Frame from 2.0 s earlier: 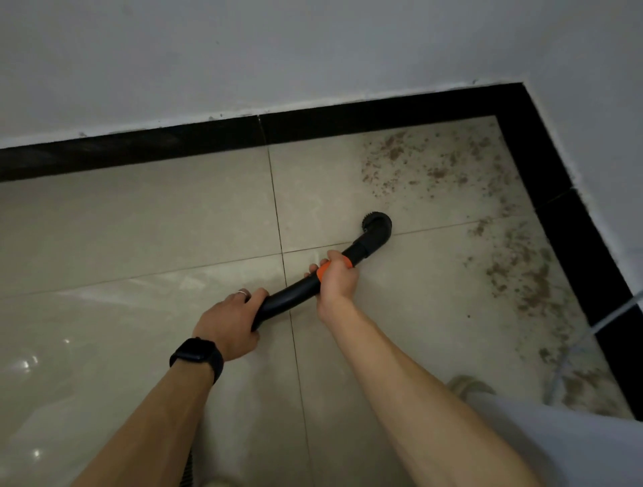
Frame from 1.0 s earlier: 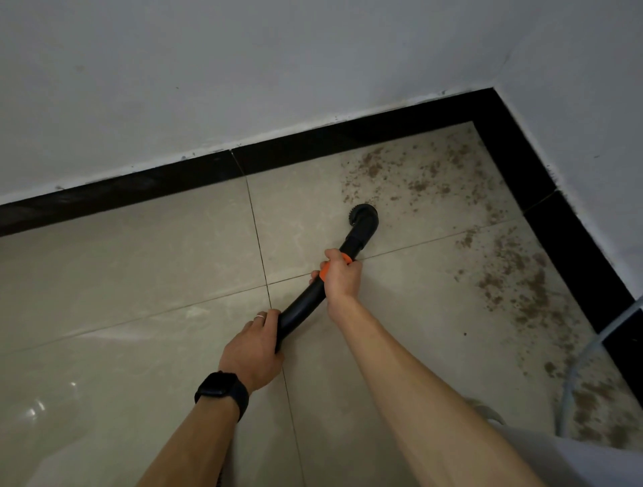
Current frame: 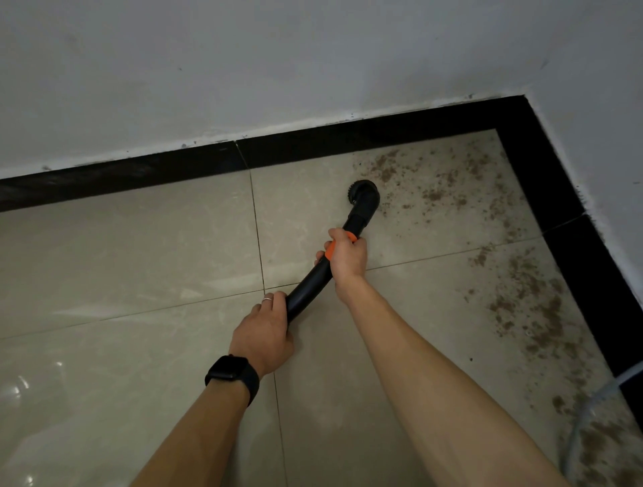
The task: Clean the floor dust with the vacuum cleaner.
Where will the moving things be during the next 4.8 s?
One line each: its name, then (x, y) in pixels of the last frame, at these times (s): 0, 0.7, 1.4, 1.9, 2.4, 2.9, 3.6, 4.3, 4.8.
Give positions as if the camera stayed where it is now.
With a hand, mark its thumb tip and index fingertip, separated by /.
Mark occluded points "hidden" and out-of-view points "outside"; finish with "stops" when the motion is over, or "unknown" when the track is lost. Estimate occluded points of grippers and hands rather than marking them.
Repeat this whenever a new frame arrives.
black vacuum hose wand with orange collar and brush nozzle: (333, 251) (324, 217) (340, 214) (323, 222) (310, 276) (336, 251) (346, 210) (326, 188) (324, 246)
left hand: (287, 325)/(285, 301) (294, 292)/(286, 272) (313, 263)/(304, 249) (279, 269)/(277, 252) (256, 308)/(261, 289) (296, 292)/(290, 274) (317, 264)/(307, 253) (295, 252)/(288, 238) (264, 279)/(271, 251)
right hand: (328, 235)/(335, 237) (316, 200)/(320, 205) (331, 191)/(337, 205) (322, 202)/(332, 216) (319, 252)/(320, 270) (344, 231)/(346, 247) (317, 222)/(338, 232) (302, 197)/(311, 208) (331, 231)/(339, 239)

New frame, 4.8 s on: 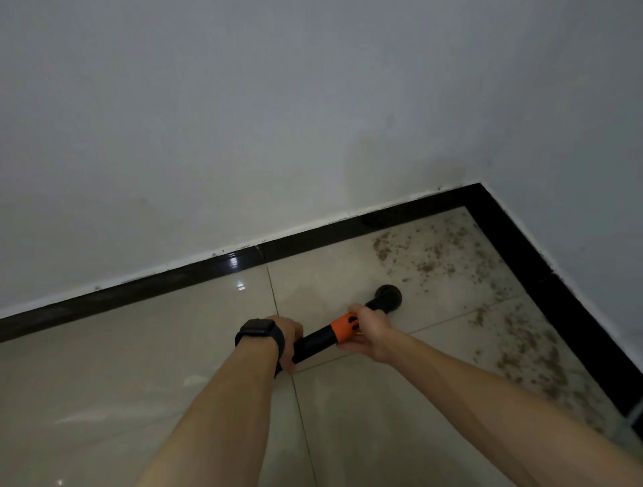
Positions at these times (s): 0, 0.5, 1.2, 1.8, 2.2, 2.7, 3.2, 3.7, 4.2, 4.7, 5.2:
black vacuum hose wand with orange collar and brush nozzle: (343, 328) (363, 304) (349, 297) (355, 272) (343, 270) (326, 309) (396, 333) (384, 301) (375, 284) (374, 271) (372, 262)
left hand: (296, 367)/(297, 339) (331, 347)/(328, 323) (323, 338)/(319, 319) (330, 321)/(326, 305) (316, 319)/(312, 303) (282, 363)/(286, 334) (343, 377)/(348, 347) (343, 353)/(343, 326) (342, 339)/(340, 312) (341, 320)/(338, 298) (341, 309)/(338, 288)
right hand: (346, 313)/(354, 320) (358, 288)/(364, 300) (342, 287)/(349, 291) (345, 272)/(364, 270) (331, 271)/(349, 274) (311, 310)/(329, 314) (378, 329)/(393, 335) (370, 296)/(383, 304) (361, 283)/(371, 287) (360, 272)/(367, 277) (360, 263)/(366, 269)

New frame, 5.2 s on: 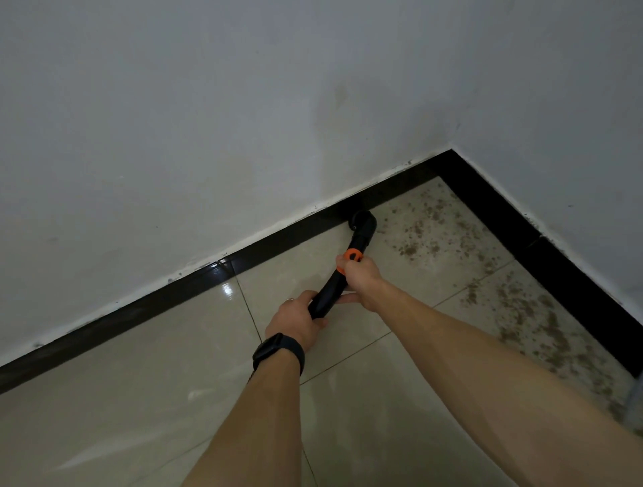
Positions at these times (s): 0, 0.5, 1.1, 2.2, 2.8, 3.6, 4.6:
black vacuum hose wand with orange collar and brush nozzle: (350, 257) (317, 281) (381, 279) (366, 252) (355, 255) (386, 297) (387, 256)
left hand: (324, 317)/(317, 293) (289, 348)/(282, 322) (345, 343)/(342, 313) (342, 309)/(338, 287) (333, 319)/(325, 293) (356, 350)/(351, 317) (364, 309)/(361, 294)
right hand: (337, 261)/(344, 265) (299, 286)/(312, 288) (363, 282)/(371, 286) (352, 255)/(362, 260) (339, 260)/(349, 263) (381, 281)/(383, 295) (373, 258)/(385, 267)

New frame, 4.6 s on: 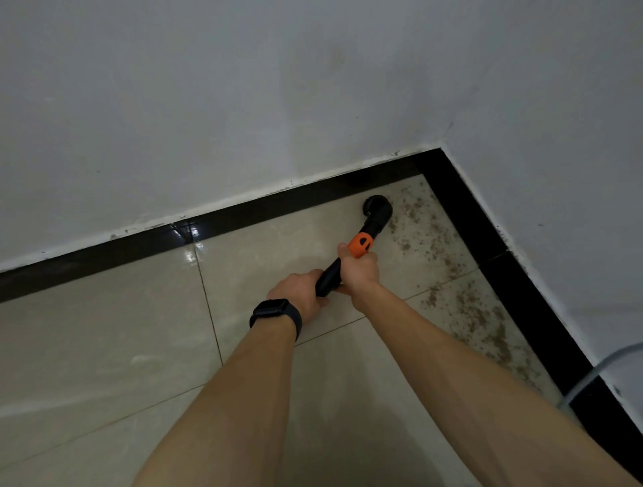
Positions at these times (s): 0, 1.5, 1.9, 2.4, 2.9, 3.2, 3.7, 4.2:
black vacuum hose wand with orange collar and brush nozzle: (358, 246) (383, 290) (378, 283) (373, 258) (370, 239) (373, 232) (374, 236) (362, 223)
left hand: (326, 297)/(325, 282) (329, 334)/(328, 313) (337, 336)/(332, 311) (336, 313)/(330, 292) (323, 308)/(320, 288) (316, 302)/(322, 275) (311, 292)/(319, 264) (296, 271)/(309, 251)
right hand: (343, 247)/(354, 257) (358, 286)/(362, 294) (360, 283)/(362, 289) (352, 262)/(355, 266) (349, 242)/(353, 244) (357, 233)/(355, 232) (358, 232)/(355, 235) (327, 232)/(331, 239)

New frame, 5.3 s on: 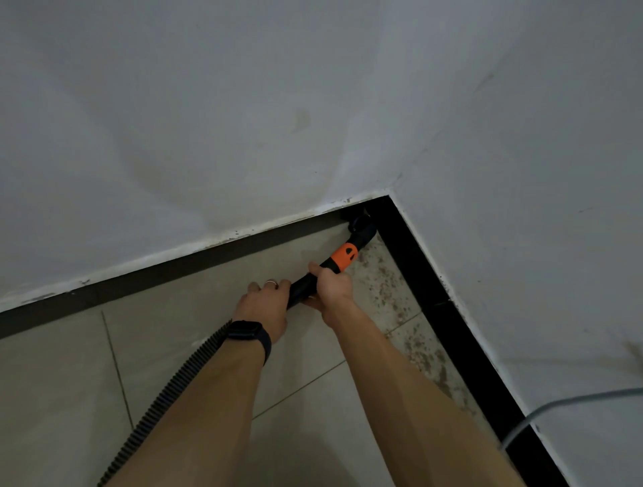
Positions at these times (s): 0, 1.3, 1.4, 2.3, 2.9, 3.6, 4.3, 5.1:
black vacuum hose wand with orange collar and brush nozzle: (343, 257) (354, 264) (355, 267) (310, 285) (301, 303) (338, 284) (347, 256) (277, 296)
left hand: (279, 309)/(285, 285) (312, 333)/(305, 315) (309, 334)/(304, 316) (241, 340)/(248, 317) (219, 357)/(237, 329) (271, 329)/(286, 294) (285, 298)/(297, 263) (196, 337)/(218, 310)
right hand: (309, 268)/(313, 275) (324, 275)/(344, 282) (325, 278)/(344, 287) (301, 275)/(311, 281) (295, 295)/(300, 301) (328, 276)/(333, 279) (332, 252)/(334, 263) (290, 277)/(291, 283)

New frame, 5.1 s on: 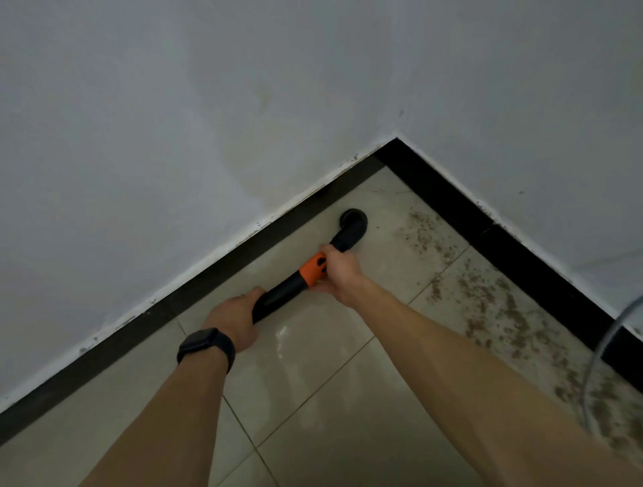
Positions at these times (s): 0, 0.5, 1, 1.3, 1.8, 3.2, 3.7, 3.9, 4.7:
black vacuum hose wand with orange collar and brush nozzle: (312, 270) (347, 272) (368, 230) (363, 207) (359, 218) (379, 270) (405, 251) (404, 244) (407, 251)
left hand: (254, 324)/(265, 297) (288, 322)/(298, 291) (305, 277)/(318, 252) (306, 260)/(315, 225) (309, 279)/(311, 261) (335, 320)/(326, 311) (363, 298)/(357, 284) (365, 297)/(357, 285) (363, 301)/(352, 287)
right hand: (319, 250)/(322, 255) (357, 247)/(359, 257) (351, 237)/(352, 240) (349, 214)/(349, 218) (342, 224)/(345, 232) (361, 264)/(371, 275) (387, 246)/(397, 258) (389, 240)/(401, 251) (386, 246)/(405, 257)

